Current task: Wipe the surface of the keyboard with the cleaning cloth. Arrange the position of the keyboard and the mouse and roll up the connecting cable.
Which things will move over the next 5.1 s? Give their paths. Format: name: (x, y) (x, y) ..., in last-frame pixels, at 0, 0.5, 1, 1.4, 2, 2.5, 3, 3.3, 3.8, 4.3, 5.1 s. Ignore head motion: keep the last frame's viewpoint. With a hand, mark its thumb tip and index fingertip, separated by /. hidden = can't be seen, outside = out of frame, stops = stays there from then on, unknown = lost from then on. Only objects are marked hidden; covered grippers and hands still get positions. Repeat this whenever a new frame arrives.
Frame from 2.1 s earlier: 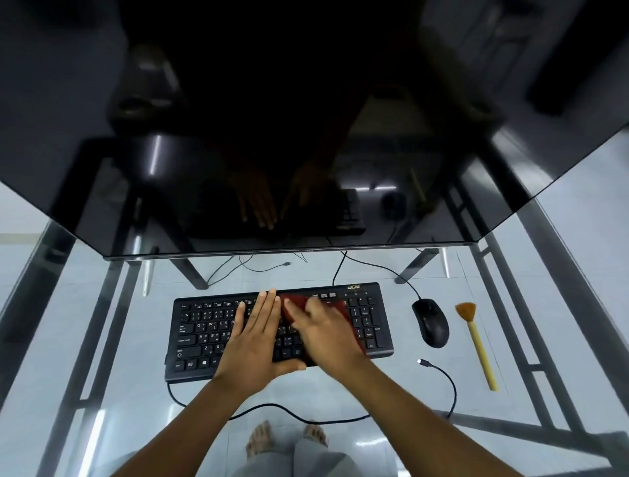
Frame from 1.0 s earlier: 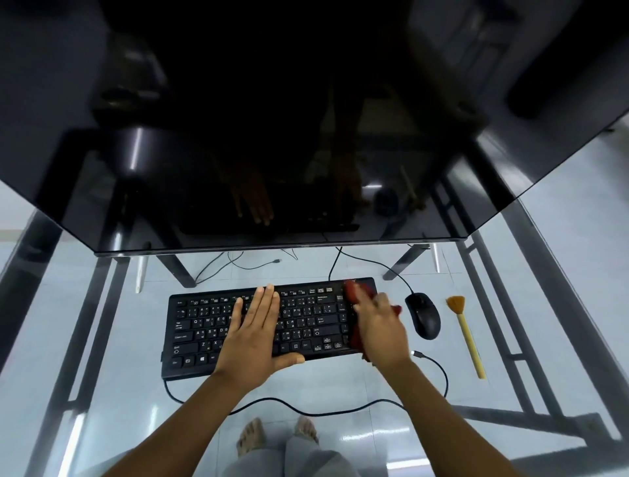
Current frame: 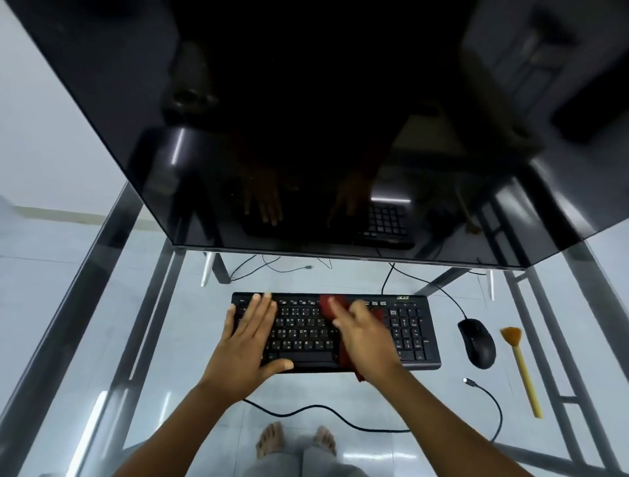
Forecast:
red cleaning cloth: (349, 327) (332, 325) (299, 323) (367, 330) (416, 332) (407, 335) (417, 347) (545, 339) (537, 358) (557, 371) (557, 371)
left hand: (295, 359)/(272, 303) (284, 364)/(246, 294) (284, 362)/(248, 294) (300, 360)/(279, 295) (367, 365)/(357, 295) (368, 366)/(352, 304) (385, 363)/(368, 296) (496, 344)/(481, 295) (534, 358)/(511, 310) (433, 341)/(407, 295) (264, 328)/(231, 312)
right hand: (328, 329)/(334, 322) (295, 328)/(287, 312) (288, 333)/(280, 311) (338, 333)/(328, 320) (419, 309)/(417, 282) (386, 334)/(387, 306) (414, 339)/(402, 313) (571, 309)/(561, 324) (543, 357)/(546, 337) (460, 324)/(463, 302) (410, 331)/(426, 316)

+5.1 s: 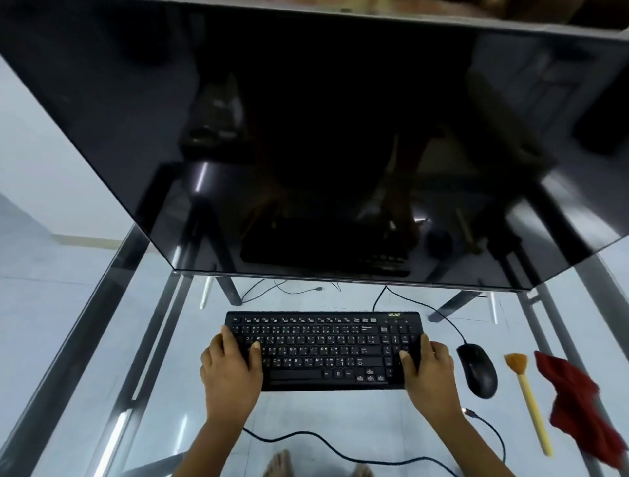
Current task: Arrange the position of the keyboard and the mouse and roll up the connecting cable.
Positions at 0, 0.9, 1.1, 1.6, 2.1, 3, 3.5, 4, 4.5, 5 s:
black keyboard: (324, 350) (311, 308) (308, 302) stops
black computer mouse: (478, 370) (478, 370) (478, 370) (478, 370) (472, 363) (463, 307) stops
black connecting cable: (364, 461) (364, 461) (364, 461) (364, 461) (364, 461) (364, 461) (343, 447) (370, 370) (467, 251) (436, 165)
left hand: (256, 350)/(225, 333) (234, 318)/(221, 325) (260, 324)/(222, 311) (257, 321)/(218, 299) (271, 321)/(233, 310) (282, 326)/(245, 308) (213, 362)/(208, 378) (303, 235)/(305, 240) (436, 137)/(538, 179) (545, 147)/(488, 273)
right hand: (405, 356)/(423, 340) (384, 326)/(397, 319) (365, 333)/(387, 314) (369, 327)/(398, 294) (458, 374)/(472, 348) (463, 318)/(475, 298) (345, 335)/(343, 311) (286, 284)/(278, 280) (476, 262)/(456, 276) (606, 146)/(562, 138)

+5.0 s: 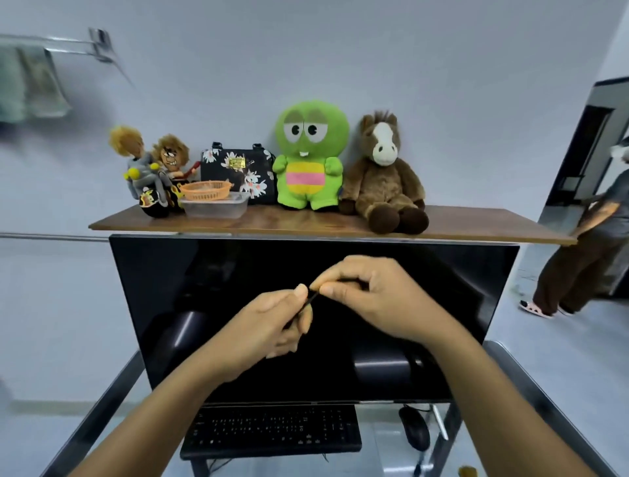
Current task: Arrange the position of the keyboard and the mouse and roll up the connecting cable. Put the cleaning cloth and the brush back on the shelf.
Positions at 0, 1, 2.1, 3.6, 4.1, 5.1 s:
black connecting cable: (311, 297) (305, 330) (311, 333) (389, 428) (381, 427) (385, 430)
yellow brush: (468, 472) (468, 472) (468, 472) (468, 472) (468, 472) outside
left hand: (309, 288)/(306, 330) (313, 297)/(337, 344) (313, 297)/(299, 325) (373, 438)/(384, 440) (378, 436)/(373, 442) outside
right hand: (321, 287)/(314, 286) (329, 268)/(324, 266) (319, 300)/(310, 304) (406, 432)/(401, 432) (399, 434)/(397, 431) outside

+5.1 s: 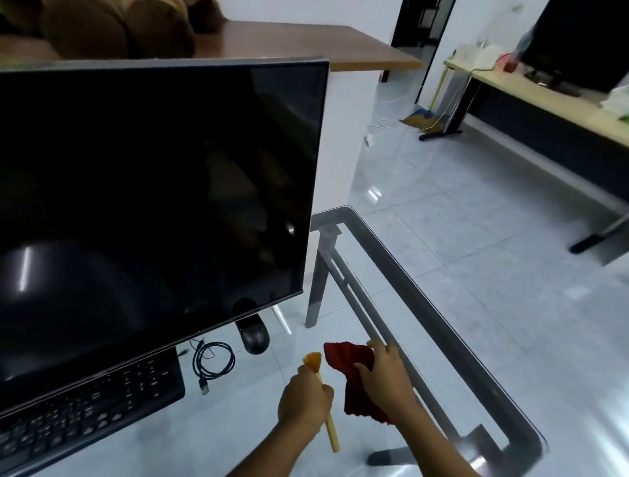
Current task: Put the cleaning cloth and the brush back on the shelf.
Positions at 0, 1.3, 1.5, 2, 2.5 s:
red cleaning cloth: (360, 380) outside outside (308, 40) (283, 31)
yellow brush: (323, 403) outside outside (243, 22) (253, 38)
left hand: (323, 380)/(314, 379) outside outside (234, 14)/(236, 42) (254, 34)/(243, 49)
right hand: (354, 360)/(365, 343) outside outside (303, 13)/(310, 9) (271, 33)/(269, 26)

